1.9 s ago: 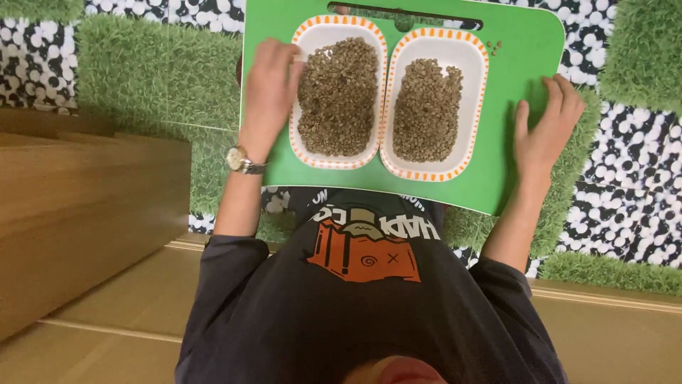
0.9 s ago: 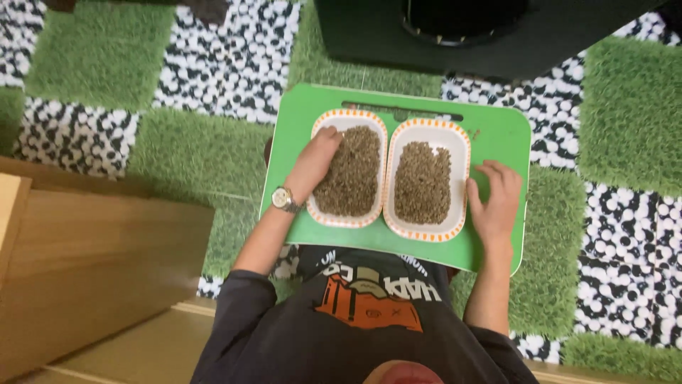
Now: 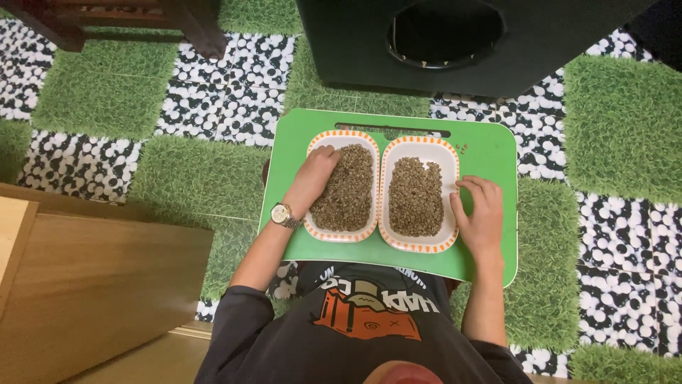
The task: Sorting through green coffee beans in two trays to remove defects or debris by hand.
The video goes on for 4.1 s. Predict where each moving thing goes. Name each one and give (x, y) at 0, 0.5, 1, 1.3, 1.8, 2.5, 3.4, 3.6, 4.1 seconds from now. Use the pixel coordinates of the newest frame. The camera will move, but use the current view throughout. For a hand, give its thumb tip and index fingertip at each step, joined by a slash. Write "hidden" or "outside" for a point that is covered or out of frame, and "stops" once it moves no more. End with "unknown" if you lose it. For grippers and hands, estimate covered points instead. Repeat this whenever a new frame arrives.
left hand: (332, 162)/(336, 165) (371, 197)/(373, 194) (384, 201)/(390, 198) (392, 202)/(396, 195) (396, 203)/(401, 196) (385, 199)/(392, 196) (366, 199)/(369, 186) (330, 171)/(333, 163) (339, 167)/(341, 164)
right hand: (452, 194)/(457, 184) (394, 204)/(395, 198) (388, 202)/(387, 200) (398, 198)/(398, 199) (396, 201)/(398, 198) (416, 190)/(419, 181) (401, 207)/(403, 207) (405, 207)/(408, 203) (399, 211)/(403, 207)

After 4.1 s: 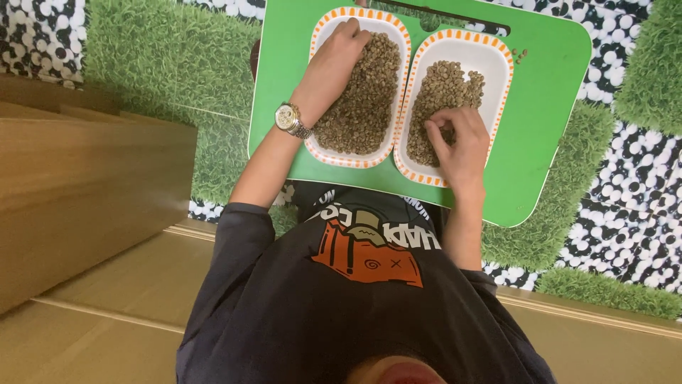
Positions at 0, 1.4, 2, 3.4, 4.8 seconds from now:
pinch of green coffee beans: hidden hidden (418, 100) (411, 112) (434, 113)
left hand: (356, 52)/(360, 48) (396, 84)/(393, 81) (416, 104)/(420, 102) (411, 116)/(416, 116) (427, 117)/(432, 113)
right hand: (428, 125)/(435, 121) (431, 109)/(432, 107) (419, 105)/(419, 101) (413, 116)/(414, 110) (432, 117)/(435, 113)

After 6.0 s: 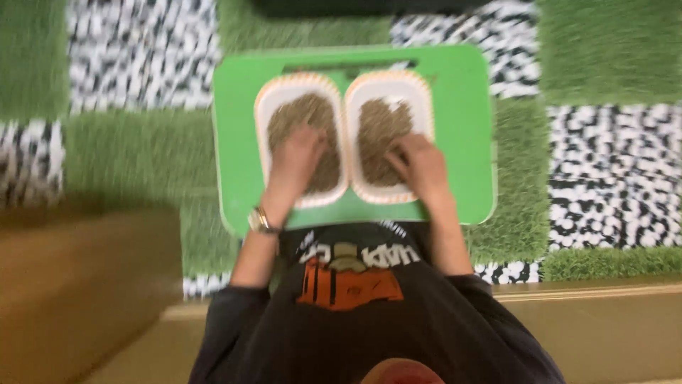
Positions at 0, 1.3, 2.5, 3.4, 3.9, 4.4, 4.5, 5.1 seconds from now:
pinch of green coffee beans: hidden hidden hidden (334, 161) (345, 162) (356, 160) (355, 161) (365, 167)
left hand: (322, 147)/(322, 139) (308, 118)/(304, 110) (300, 128)/(298, 127) (334, 166)/(334, 165) (347, 164)/(345, 162) (357, 165)/(355, 162) (358, 165)/(355, 164) (366, 167)/(362, 167)
right hand: (389, 156)/(394, 147) (384, 154)/(388, 143) (378, 153)/(382, 149) (338, 163)/(337, 162) (370, 145)/(368, 141) (358, 159)/(358, 160) (357, 161)/(359, 163) (382, 151)/(384, 149)

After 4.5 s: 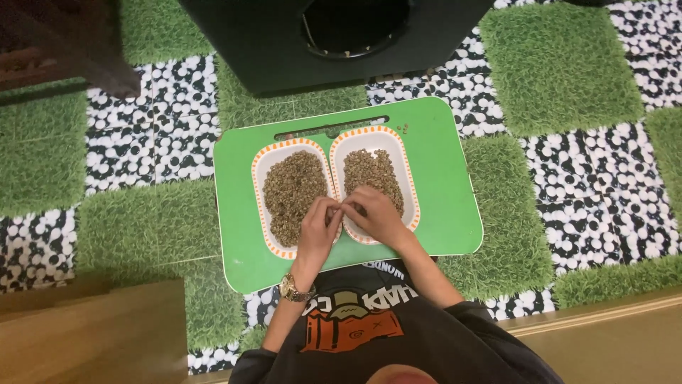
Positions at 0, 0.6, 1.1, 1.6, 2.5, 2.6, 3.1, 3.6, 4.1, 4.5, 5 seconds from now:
defective coffee bean: hidden hidden hidden hidden hidden hidden (361, 211) (386, 152) (404, 156) (401, 152) (396, 145)
left hand: (344, 209)/(341, 208) (351, 211)/(348, 211) (343, 212)/(341, 205) (286, 192)/(275, 182) (284, 199)/(282, 197) (282, 202)/(278, 198) (281, 202)/(280, 196) (276, 196)/(279, 187) (279, 195)/(278, 194) (292, 190)/(298, 190) (328, 179)/(338, 180)
right hand: (343, 206)/(345, 207) (365, 196)/(367, 193) (339, 214)/(342, 211) (362, 201)/(364, 197) (366, 211)/(371, 210) (368, 211)/(372, 210) (369, 211)/(371, 208) (390, 150)/(393, 150) (405, 139)/(404, 139) (374, 159)/(375, 157) (348, 182)/(348, 180)

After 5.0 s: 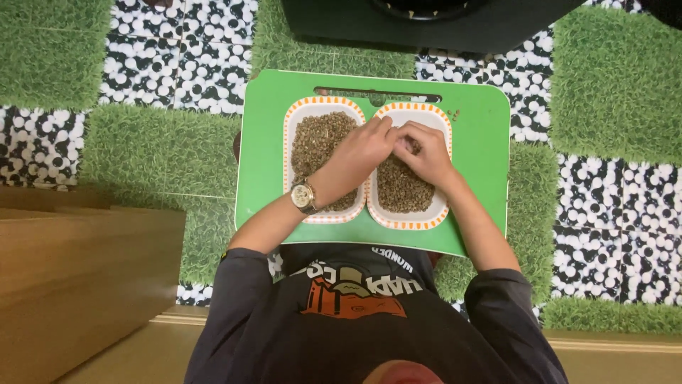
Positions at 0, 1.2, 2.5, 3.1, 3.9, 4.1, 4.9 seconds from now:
left hand: (374, 133)/(385, 136) (390, 146)/(409, 137) (385, 148)/(416, 131) (397, 148)/(409, 138) (328, 130)/(322, 122) (328, 133)/(324, 124) (327, 129)/(327, 126)
right hand: (391, 141)/(393, 140) (398, 155)/(401, 152) (410, 148)/(410, 149) (401, 159)/(405, 157) (405, 145)/(411, 147) stops

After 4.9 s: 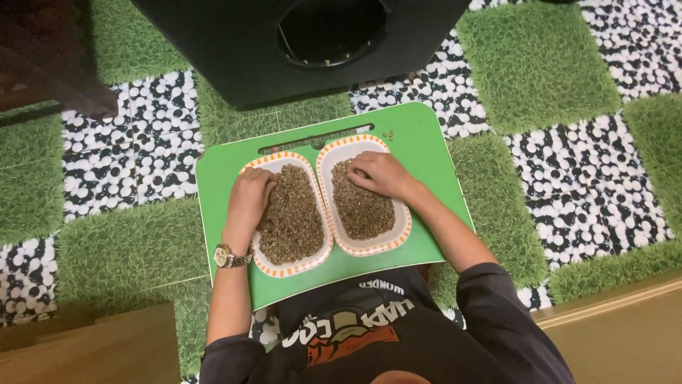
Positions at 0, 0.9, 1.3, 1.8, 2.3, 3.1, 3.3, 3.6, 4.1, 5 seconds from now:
pinch of green coffee beans: hidden (339, 180) (339, 184) (339, 186) (339, 183) (348, 191) hidden hidden hidden hidden
left hand: (276, 185)/(276, 182) (328, 184)/(336, 183) (329, 186)/(335, 185) (335, 188)/(335, 190) (333, 188)/(335, 186) (346, 195)/(344, 188) (347, 194)/(342, 191) (296, 163)/(292, 160) (284, 169)/(287, 167) (277, 174)/(285, 170)
right hand: (352, 175)/(356, 175) (344, 185)/(343, 180) (346, 186)/(344, 178) (340, 192)/(342, 183) (345, 186)/(345, 184) (355, 176)/(358, 174) (355, 168)/(356, 167) (350, 171)/(351, 171) stops

